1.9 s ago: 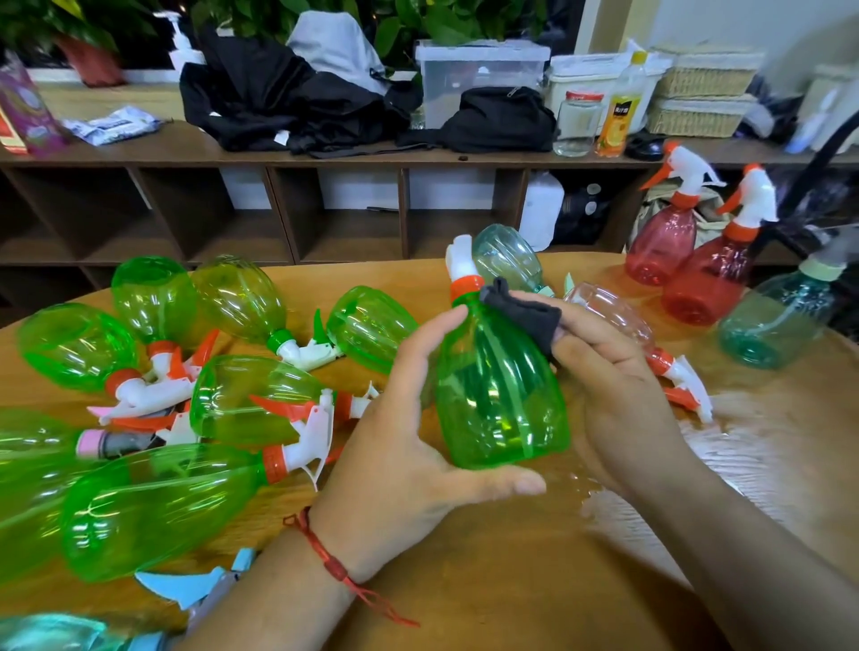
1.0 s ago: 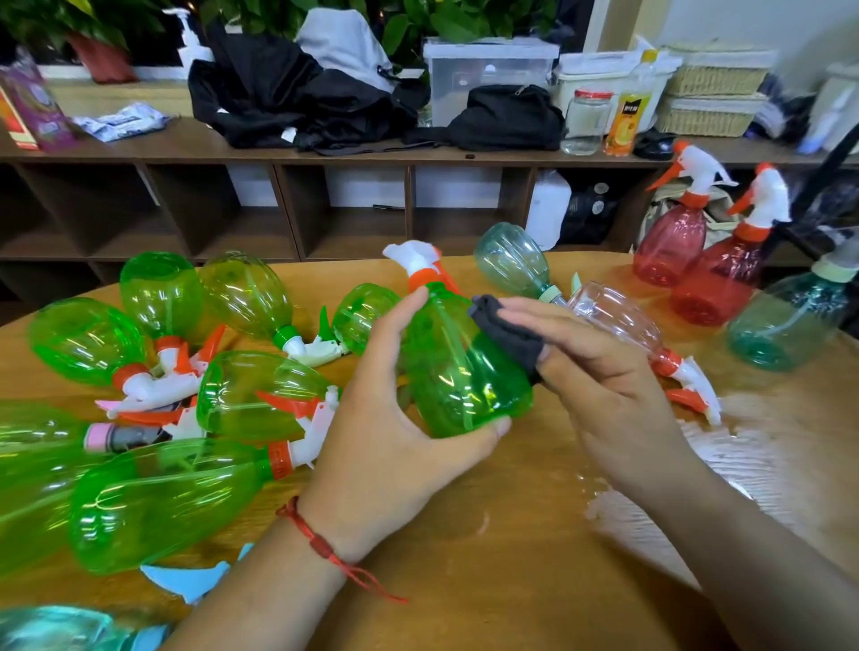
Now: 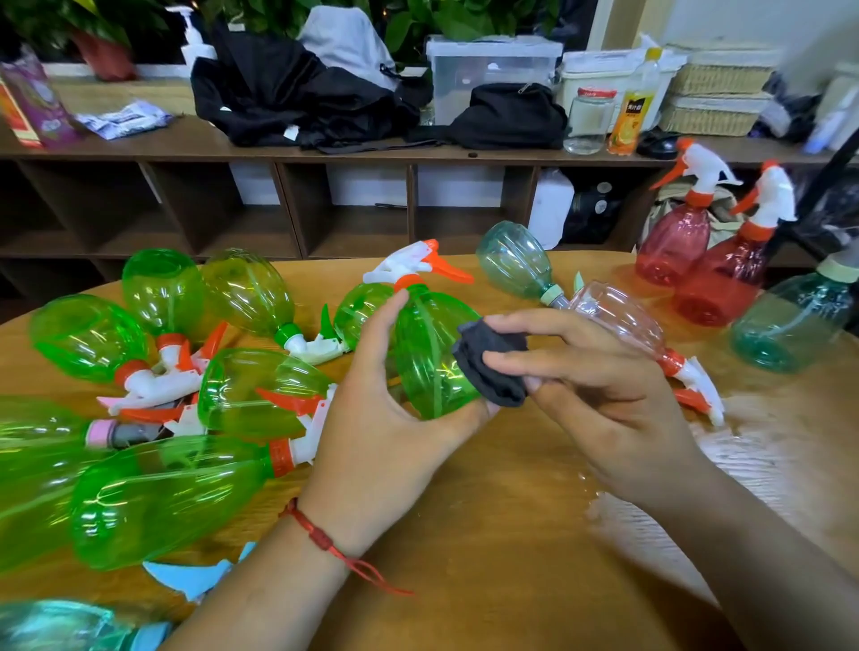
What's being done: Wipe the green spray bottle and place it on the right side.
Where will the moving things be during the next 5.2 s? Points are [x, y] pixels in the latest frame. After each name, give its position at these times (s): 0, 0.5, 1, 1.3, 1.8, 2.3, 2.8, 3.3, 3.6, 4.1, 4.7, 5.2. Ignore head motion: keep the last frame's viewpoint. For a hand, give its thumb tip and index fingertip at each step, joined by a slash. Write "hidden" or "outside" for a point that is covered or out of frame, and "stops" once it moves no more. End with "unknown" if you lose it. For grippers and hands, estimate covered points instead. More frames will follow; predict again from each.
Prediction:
green spray bottle with white and orange head: [436, 349] [502, 378] [452, 349] [431, 336] [463, 360] [451, 340] [418, 327] [426, 326] [426, 329] [433, 349] [499, 413] [498, 412]
dark gray cloth: [489, 361] [529, 312] [495, 335] [484, 350] [496, 326] [509, 315] [495, 409] [521, 388] [523, 388] [560, 343] [534, 303] [550, 293]
left hand: [503, 413]/[420, 292] [529, 468]/[478, 312] [500, 416]/[430, 291] [479, 392]/[411, 292] [502, 419]/[453, 296] [446, 358]/[453, 327] [403, 322]/[425, 311] [409, 325]/[425, 305] [413, 329]/[422, 318] [460, 368]/[417, 311] [540, 446]/[501, 346] [543, 454]/[499, 343]
right hand: [526, 369]/[495, 347] [554, 329]/[520, 296] [527, 351]/[498, 329] [520, 365]/[496, 338] [496, 365]/[488, 316] [519, 344]/[510, 304] [489, 376]/[493, 356] [520, 353]/[529, 331] [526, 347]/[536, 322] [589, 299]/[578, 288] [555, 329]/[543, 292] [587, 319]/[567, 285]

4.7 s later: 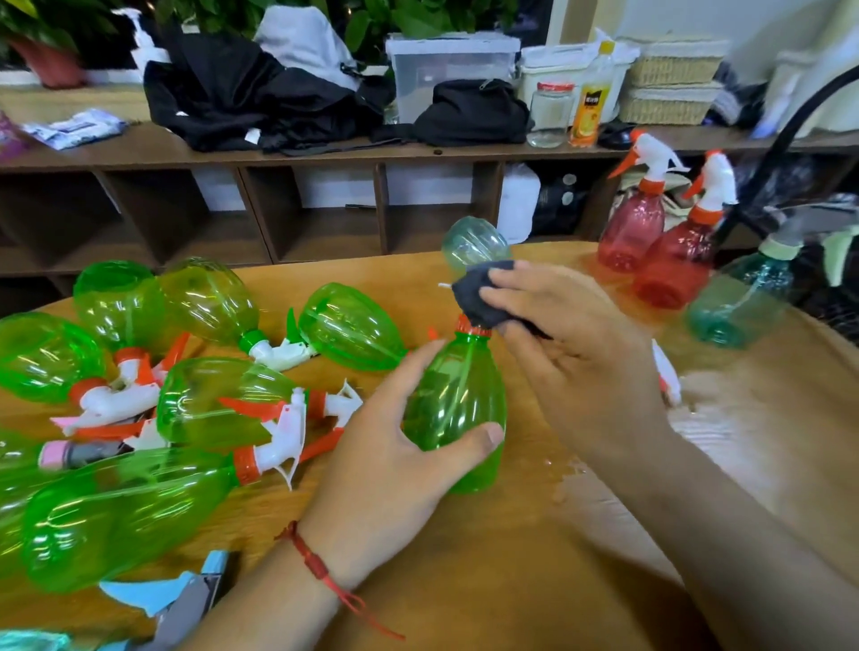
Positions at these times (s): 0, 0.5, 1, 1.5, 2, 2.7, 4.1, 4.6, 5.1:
green spray bottle with white and orange head: [459, 405] [459, 404] [460, 404] [453, 392] [457, 403] [454, 393] [444, 388] [425, 379] [431, 391]
dark gray cloth: [489, 295] [504, 285] [477, 298] [489, 302] [522, 327] [525, 319] [514, 354] [490, 357] [493, 370]
left hand: [500, 435]/[459, 339] [503, 442]/[457, 337] [506, 438]/[462, 338] [490, 414]/[446, 340] [495, 413]/[444, 346] [488, 413]/[441, 341] [473, 407]/[429, 309] [476, 427]/[407, 325] [414, 400]/[412, 334]
right hand: [510, 320]/[495, 285] [541, 308]/[519, 276] [517, 323]/[487, 295] [528, 322]/[495, 294] [556, 327]/[521, 316] [546, 301]/[537, 266] [521, 318]/[542, 293] [499, 322]/[513, 300] [484, 338]/[496, 315]

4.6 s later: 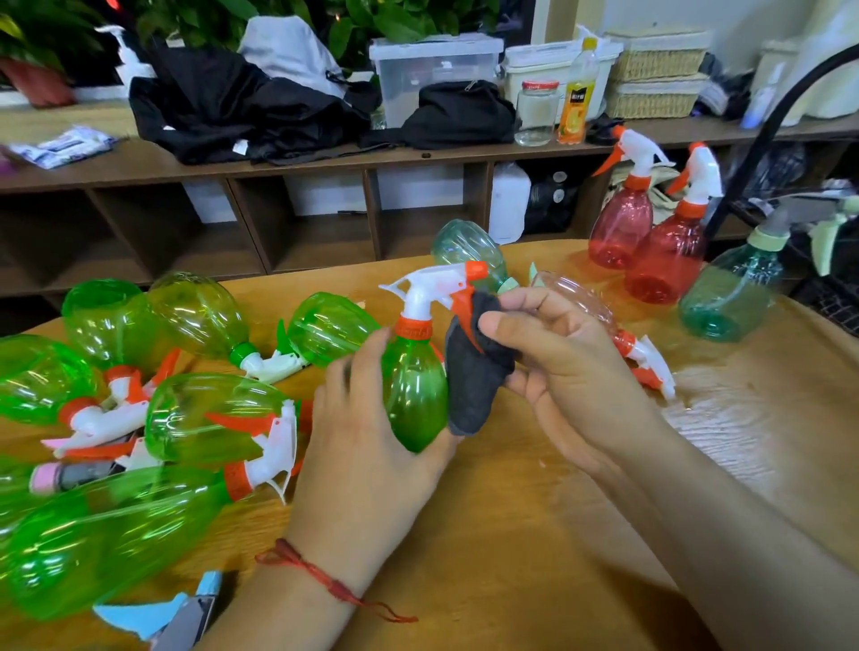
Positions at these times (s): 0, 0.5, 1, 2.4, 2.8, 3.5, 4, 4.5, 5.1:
green spray bottle with white and orange head: [413, 387] [419, 398] [410, 381] [449, 411] [452, 404] [466, 409] [443, 396] [453, 405] [436, 390]
dark gray cloth: [476, 362] [480, 375] [479, 360] [464, 276] [466, 266] [515, 265] [497, 290] [521, 319] [527, 331]
left hand: [466, 432]/[393, 333] [403, 409]/[398, 341] [452, 419]/[396, 337] [498, 462]/[456, 343] [489, 473]/[461, 345] [505, 485]/[484, 352] [482, 467]/[455, 341] [487, 476]/[468, 348] [483, 453]/[443, 328]
right hand: [484, 327]/[497, 304] [470, 343]/[481, 319] [479, 332]/[490, 311] [448, 314]/[438, 300] [463, 301]/[453, 287] [514, 266]/[507, 243] [508, 288]/[496, 266] [533, 286]/[513, 260] [541, 296]/[520, 278]

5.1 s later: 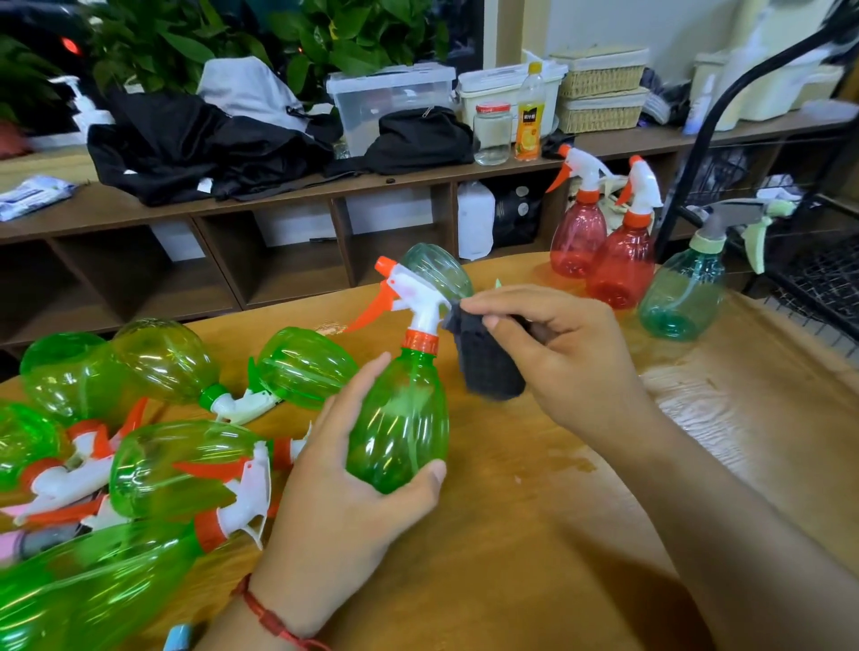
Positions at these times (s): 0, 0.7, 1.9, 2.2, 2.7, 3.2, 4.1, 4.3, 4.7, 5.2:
green spray bottle with white and orange head: [401, 419] [417, 431] [427, 398] [442, 399] [528, 407] [727, 330] [750, 335] [762, 345] stops
dark gray cloth: [487, 352] [476, 350] [508, 358] [538, 405] [647, 419] outside [812, 403] [624, 408] [408, 451] [466, 422]
left hand: [453, 477]/[402, 357] [456, 492]/[422, 364] [448, 487]/[394, 352] [466, 506]/[419, 366] [509, 555]/[442, 384] [509, 536]/[492, 438] [495, 525]/[484, 426] [485, 505]/[471, 409] [394, 411]/[383, 386] [410, 428]/[406, 391]
right hand: [498, 317]/[475, 301] [488, 310]/[469, 282] [515, 301]/[489, 283] [515, 314]/[489, 308] [609, 314]/[590, 338] outside/[858, 267] [822, 327]/[827, 337] [636, 339]/[638, 346] [395, 376]/[389, 391] [459, 406]/[432, 371]

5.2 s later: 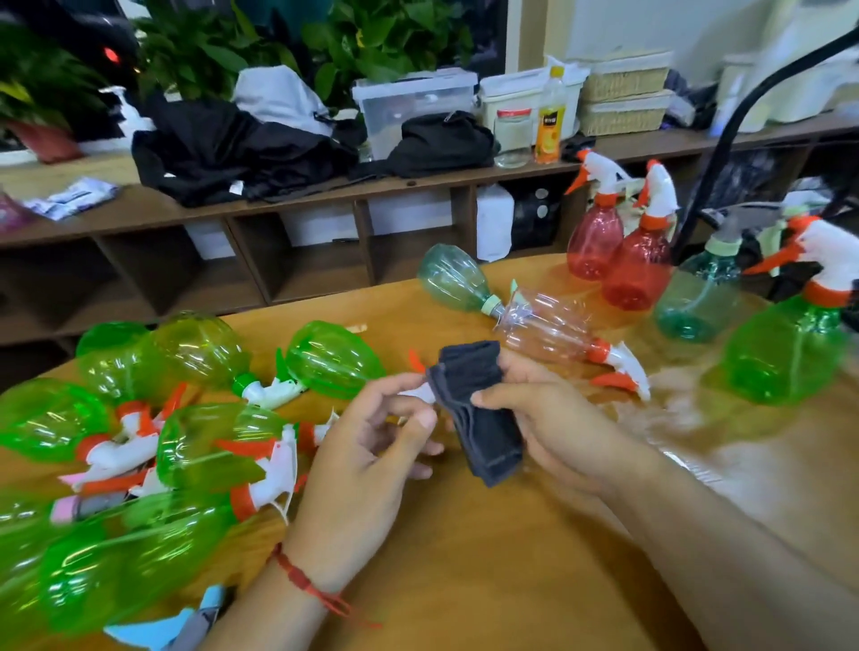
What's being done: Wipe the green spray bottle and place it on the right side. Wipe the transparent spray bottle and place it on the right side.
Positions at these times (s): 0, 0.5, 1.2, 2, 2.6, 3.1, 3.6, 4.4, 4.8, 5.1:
dark gray cloth: [478, 412] [576, 341] [599, 319] [506, 384] [508, 326] [467, 358] [420, 369] [393, 410] [417, 372] [402, 392]
transparent spray bottle with white and orange head: [548, 330] [548, 330] [522, 295] [391, 413] [358, 400] [403, 415] [408, 425] [359, 394] [413, 428] [385, 414]
left hand: [425, 413]/[422, 381] [452, 374]/[460, 351] [531, 315]/[517, 268] [380, 370]/[393, 359] [358, 383]/[347, 342] [446, 459]/[398, 355] [464, 499]/[395, 353] [430, 463]/[362, 345] [466, 499]/[409, 366] [457, 471]/[382, 354]
right hand: [472, 396]/[447, 364] [532, 314]/[533, 318] [580, 285]/[599, 346] [494, 333]/[477, 341] [514, 289]/[495, 270] [479, 345]/[457, 311] [425, 389]/[413, 353] [416, 419]/[394, 392] [441, 379]/[418, 355] [422, 408]/[400, 381]

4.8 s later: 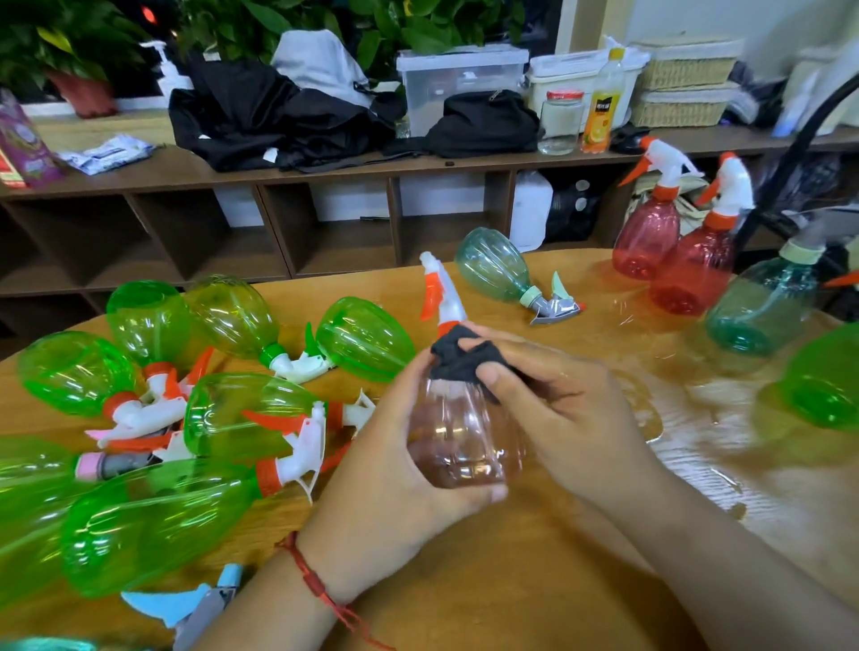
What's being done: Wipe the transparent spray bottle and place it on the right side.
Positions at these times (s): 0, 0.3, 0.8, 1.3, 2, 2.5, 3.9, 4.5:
dark gray cloth: [464, 360] [448, 380] [466, 356] [454, 374] [476, 360] [446, 384] [441, 401] [456, 371]
transparent spray bottle with white and orange head: [459, 419] [431, 401] [459, 414] [455, 426] [478, 420] [443, 413] [398, 382] [459, 420]
left hand: [507, 500]/[458, 352] [500, 469]/[427, 337] [499, 494]/[449, 344] [510, 491]/[458, 346] [511, 509]/[451, 339] [486, 467]/[422, 331] [471, 442]/[386, 314] [503, 479]/[444, 332]
right hand: [490, 369]/[466, 342] [468, 399]/[447, 367] [487, 372]/[466, 341] [472, 389]/[451, 361] [495, 368]/[469, 341] [464, 407]/[444, 375] [463, 427]/[437, 412] [480, 386]/[455, 361]

